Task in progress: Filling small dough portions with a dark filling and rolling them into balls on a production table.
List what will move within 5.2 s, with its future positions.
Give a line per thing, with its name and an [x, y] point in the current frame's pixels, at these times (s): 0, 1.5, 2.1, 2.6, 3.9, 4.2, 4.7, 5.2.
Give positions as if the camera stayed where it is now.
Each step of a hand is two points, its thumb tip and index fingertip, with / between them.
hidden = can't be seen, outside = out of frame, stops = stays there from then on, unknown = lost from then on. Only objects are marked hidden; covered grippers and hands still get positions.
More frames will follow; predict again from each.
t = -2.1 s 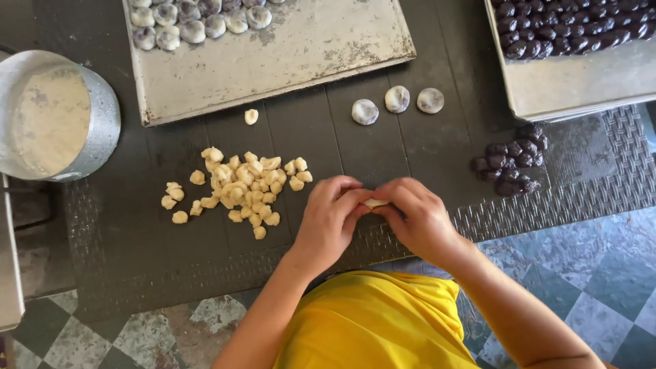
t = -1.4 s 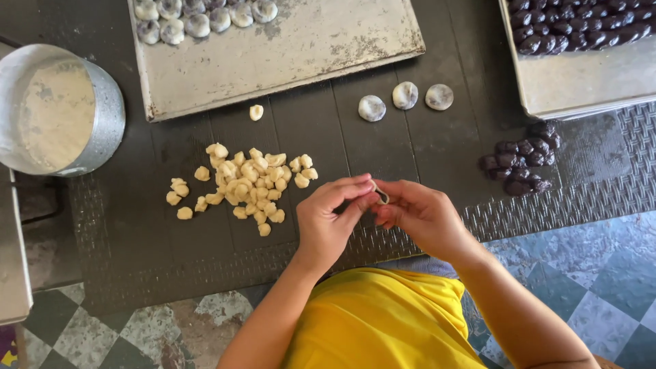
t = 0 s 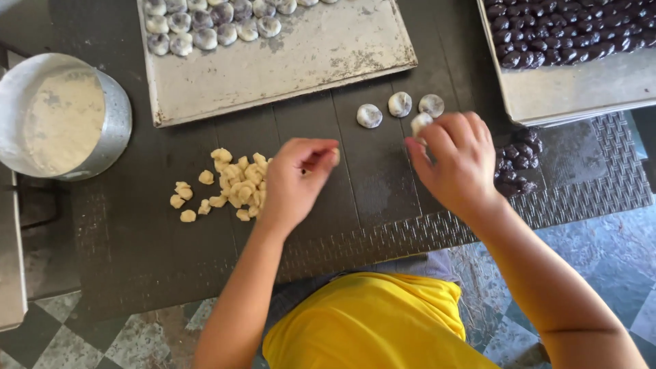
pale dough portion: [334, 156] [384, 184] [382, 184] [381, 184] [382, 187] [372, 190] [361, 194] [364, 198]
dark filling lump: hidden [546, 174] [533, 175] hidden [386, 187] hidden hidden hidden
dark filling lump: hidden [479, 164] [479, 164] [446, 146] stops
left hand: [336, 159]/[337, 146] [384, 212]/[385, 189] [381, 199]/[384, 181] [377, 185]/[374, 175] [378, 198]/[371, 176] [370, 188]/[364, 174] [357, 197]/[358, 173] [313, 194]/[307, 183]
right hand: [413, 138]/[425, 141] [552, 188]/[552, 168] [522, 180]/[532, 173] [450, 162]/[450, 153] [386, 189]/[386, 177] [376, 201]/[369, 181] [368, 195]/[367, 184] [355, 201]/[356, 172]

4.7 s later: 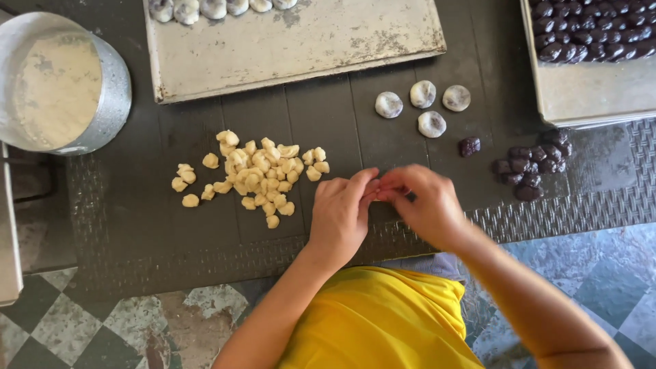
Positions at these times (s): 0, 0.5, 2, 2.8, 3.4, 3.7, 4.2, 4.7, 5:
pale dough portion: [375, 191] [376, 195] [361, 117] stops
pale dough portion: [313, 174] hidden [387, 191] [389, 197] [393, 195] [399, 197] [387, 190] [376, 184] [377, 189]
left hand: [371, 194]/[376, 170] [325, 188]/[319, 176] [402, 238]/[395, 196] [386, 203]/[383, 195] [391, 200]/[390, 178] [404, 197]/[397, 179] [387, 200]/[384, 188] [360, 188]/[376, 155] [333, 171]/[320, 165]
right hand: [383, 193]/[383, 181] [368, 198]/[371, 166] [457, 157]/[460, 141] [388, 202]/[397, 194] [396, 201]/[399, 181] [399, 192]/[398, 183] [385, 189]/[387, 177] [382, 187]/[386, 167] [376, 194]/[383, 162]

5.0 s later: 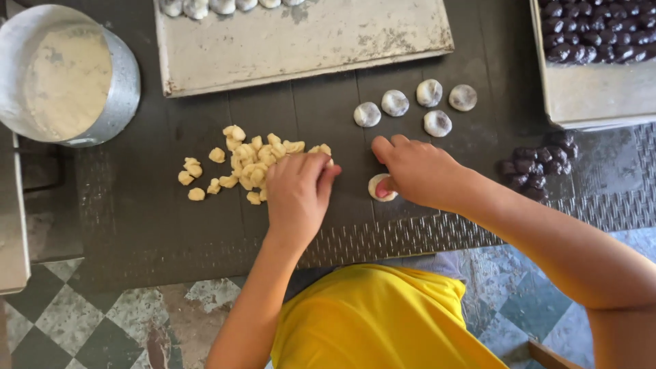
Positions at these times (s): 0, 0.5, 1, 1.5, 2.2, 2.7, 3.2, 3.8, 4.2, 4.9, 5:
pale dough portion: [382, 188] [391, 193] [473, 132] stops
pale dough portion: [329, 163] [345, 173] [400, 181] [406, 187] [402, 187] [398, 189] [403, 196] [400, 183] [393, 180] [392, 192] [391, 173]
dark filling lump: hidden hidden hidden hidden [553, 175] [407, 187] [411, 202] [407, 186] hidden hidden hidden
left hand: [340, 168]/[327, 162] [350, 178]/[353, 163] [397, 188]/[406, 155] [415, 232]/[409, 181] [403, 229]/[410, 193] [395, 184]/[395, 182] [402, 198]/[407, 187] [409, 189]/[407, 176] [398, 190]/[396, 173] [325, 150]/[323, 148] [328, 152]/[325, 146]
right hand: [382, 192]/[389, 160] [396, 193]/[396, 182] [409, 181]/[406, 173] [429, 197]/[429, 168] [548, 185]/[558, 167] [404, 203]/[406, 192] [400, 212]/[409, 179] [406, 200]/[401, 179] [403, 189]/[408, 164] [389, 198]/[394, 187] [391, 178]/[390, 170]

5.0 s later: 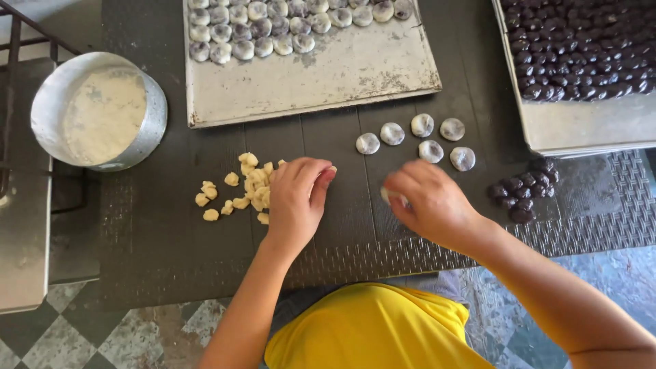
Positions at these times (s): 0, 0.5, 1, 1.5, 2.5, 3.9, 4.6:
pale dough portion: [390, 195] [329, 141] stops
pale dough portion: [332, 169] [365, 187] [396, 203] [396, 204] [395, 214] [383, 214] [404, 168]
pale dough portion: [320, 178] [320, 178] [320, 178] [320, 178] [320, 178] hidden [348, 184]
left hand: [334, 173]/[331, 168] [371, 214]/[379, 192] [400, 239]/[392, 195] [406, 245]/[403, 202] [394, 215]/[397, 206] [335, 189]/[350, 170] [349, 186]/[347, 168]
right hand: [390, 197]/[389, 190] [381, 205]/[383, 200] [408, 212]/[409, 181] [529, 177]/[548, 168] [398, 218]/[399, 210] [383, 219]/[388, 187] [404, 180]/[404, 177]

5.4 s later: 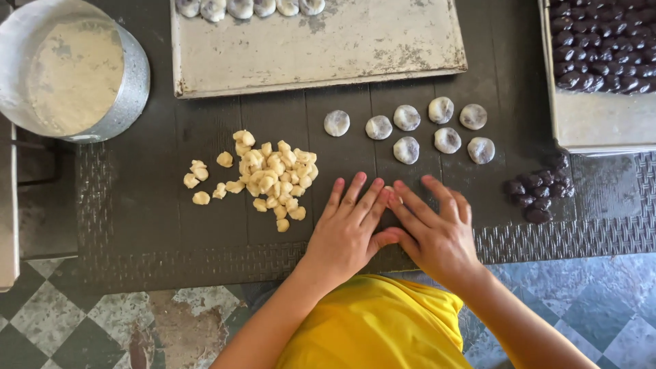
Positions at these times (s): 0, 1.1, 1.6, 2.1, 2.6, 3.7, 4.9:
pale dough portion: [390, 192] [396, 198] [390, 200] [410, 207] [393, 211] [389, 214] [321, 121]
dark filling lump: hidden [442, 192] [399, 204] hidden hidden hidden hidden
left hand: [401, 233]/[390, 190] [394, 196]/[391, 190] [395, 208]/[396, 189] [410, 218]/[408, 200] [389, 216]/[394, 214] [370, 207]/[374, 199] [341, 120]/[335, 106]
right hand: [389, 227]/[390, 198] [439, 197]/[445, 183] [393, 207]/[395, 192] [407, 208]/[404, 198] [404, 208]/[395, 198] [382, 217]/[390, 186] [500, 124]/[506, 120]

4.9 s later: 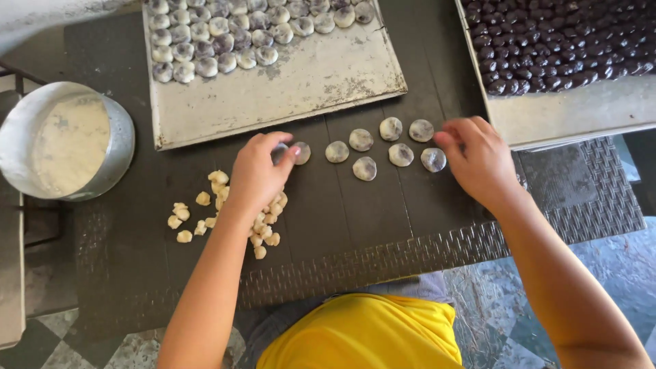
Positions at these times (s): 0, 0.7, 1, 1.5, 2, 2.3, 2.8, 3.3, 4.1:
filled dough disc: [361, 139] [361, 139] [361, 139] [361, 139] [361, 139] [361, 139] [361, 139] [360, 144] [367, 29]
filled dough disc: [391, 128] [391, 128] [391, 128] [388, 125] [376, 72] [347, 31] stops
filled dough disc: [421, 130] [319, 39] [304, 47] [305, 41] stops
pale dough portion: [300, 153] [284, 51] [286, 54] hidden hidden hidden hidden hidden [285, 50]
pale dough portion: [280, 154] [265, 33] [267, 29] [283, 47] [328, 27] [325, 29] hidden hidden hidden
left hand: [297, 151]/[291, 139] [289, 47]/[276, 34] [290, 51]/[283, 34] [300, 64]/[301, 42] [331, 28]/[332, 24] [333, 44]/[330, 32] [333, 46]/[340, 18] [354, 55]/[353, 27] [357, 50]/[362, 12]
right hand: [440, 135]/[446, 130] [320, 41]/[323, 22] [304, 48]/[306, 29] [393, 108]/[386, 97] [377, 69]/[379, 45] [346, 32]/[350, 19] [364, 121]/[365, 121] [353, 153]/[358, 136] [375, 18]/[376, 15]

